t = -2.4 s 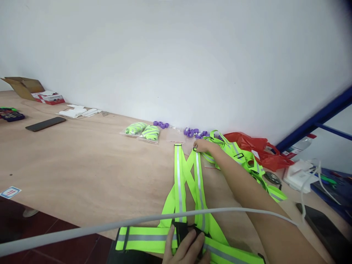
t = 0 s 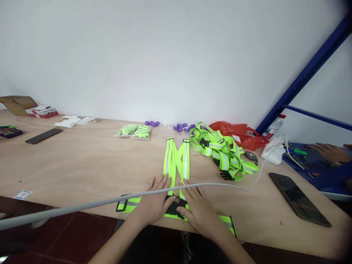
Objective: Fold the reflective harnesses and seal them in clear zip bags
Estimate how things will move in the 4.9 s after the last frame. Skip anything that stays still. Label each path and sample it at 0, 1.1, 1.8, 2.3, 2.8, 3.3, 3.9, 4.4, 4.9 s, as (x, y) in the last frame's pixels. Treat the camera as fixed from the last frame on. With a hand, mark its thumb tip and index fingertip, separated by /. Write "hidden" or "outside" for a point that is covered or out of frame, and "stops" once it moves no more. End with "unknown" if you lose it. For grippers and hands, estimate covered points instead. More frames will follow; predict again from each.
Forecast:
left hand: (175, 197)/(174, 179) (172, 160)/(166, 162) (175, 146)/(175, 147) (174, 134)/(173, 135) (168, 136)/(165, 136) (171, 139)/(170, 136) (171, 140)/(171, 138) (169, 140)/(169, 139) (168, 140)/(168, 140)
right hand: (178, 208)/(178, 184) (169, 188)/(168, 184) (170, 192)/(165, 185) (170, 191)/(165, 186) (170, 191)/(164, 186) (170, 191)/(164, 185) (170, 193)/(165, 184) (170, 145)/(169, 140) (168, 145)/(168, 141)

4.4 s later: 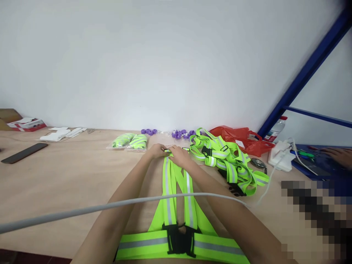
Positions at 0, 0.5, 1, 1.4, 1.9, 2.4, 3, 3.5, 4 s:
left hand: (168, 150)/(167, 148) (167, 150)/(167, 150) (167, 150)/(167, 149) (166, 150)/(166, 149) (168, 148)/(167, 147) (168, 147)/(167, 146) (163, 146)/(161, 144) (167, 145)/(165, 144) (169, 147)/(168, 144)
right hand: (170, 156)/(168, 150) (167, 156)/(167, 151) (171, 152)/(168, 150) (170, 152)/(168, 148) (171, 154)/(167, 150) (171, 153)/(167, 148) (165, 175)/(163, 164) (164, 208)/(160, 190) (164, 206)/(160, 191)

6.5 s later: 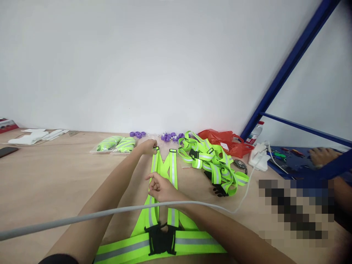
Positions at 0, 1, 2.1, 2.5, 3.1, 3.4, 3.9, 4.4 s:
neon green reflective harness: (163, 203) (163, 202) (162, 205) (161, 209) (161, 210) (161, 213) (163, 217) (161, 220)
right hand: (150, 193)/(144, 182) (196, 237)/(186, 208) (223, 248)/(210, 232) (227, 255)/(215, 250) (221, 263)/(214, 230) outside/(218, 250) outside outside/(226, 263)

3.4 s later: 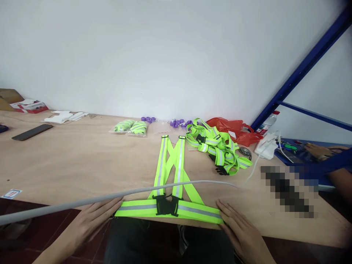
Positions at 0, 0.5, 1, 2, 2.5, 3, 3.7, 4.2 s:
left hand: (106, 216)/(122, 204) (100, 214)/(117, 207) (121, 208)/(118, 200) (126, 201)/(112, 213) (160, 207)/(164, 211) (144, 188)/(136, 206) (163, 187)/(160, 199) (127, 200)/(130, 187)
right hand: (223, 223)/(215, 210) (234, 232)/(221, 222) (228, 229)/(220, 217) (220, 208)/(228, 221) (211, 207)/(219, 221) (207, 210)/(210, 209) (157, 224)/(150, 208) (157, 224)/(150, 207)

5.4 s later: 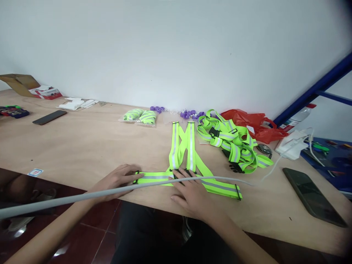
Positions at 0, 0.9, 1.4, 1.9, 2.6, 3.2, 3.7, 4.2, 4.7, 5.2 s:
left hand: (134, 184)/(146, 177) (199, 187)/(202, 173) (201, 191)/(199, 178) (200, 189)/(200, 183) (198, 209)/(202, 186) (204, 215)/(202, 187) (201, 214)/(197, 195) (193, 212)/(198, 199) (181, 185)/(187, 184) (183, 192)/(184, 188)
right hand: (171, 194)/(168, 180) (164, 200)/(166, 192) (170, 207)/(166, 199) (240, 198)/(237, 181) (245, 193)/(239, 179) (214, 177)/(214, 162) (171, 182)/(168, 175) (174, 185)/(172, 176) (177, 182)/(177, 180) (200, 176)/(193, 169)

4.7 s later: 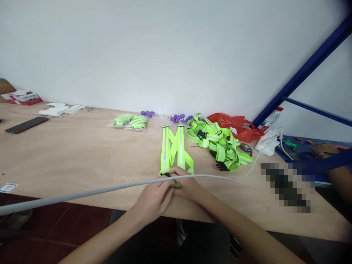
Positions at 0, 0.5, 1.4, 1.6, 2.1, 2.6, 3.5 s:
neon green reflective harness: (174, 161) (175, 161) (174, 161) (175, 160) (175, 161) (176, 161) (175, 178)
left hand: (171, 187)/(177, 186) (173, 194)/(174, 190) (183, 201)/(186, 183) (180, 197)/(184, 182) (172, 197)/(181, 184) (169, 196)/(181, 182) (166, 218)/(181, 204)
right hand: (168, 185)/(168, 183) (189, 177)/(182, 170) unknown

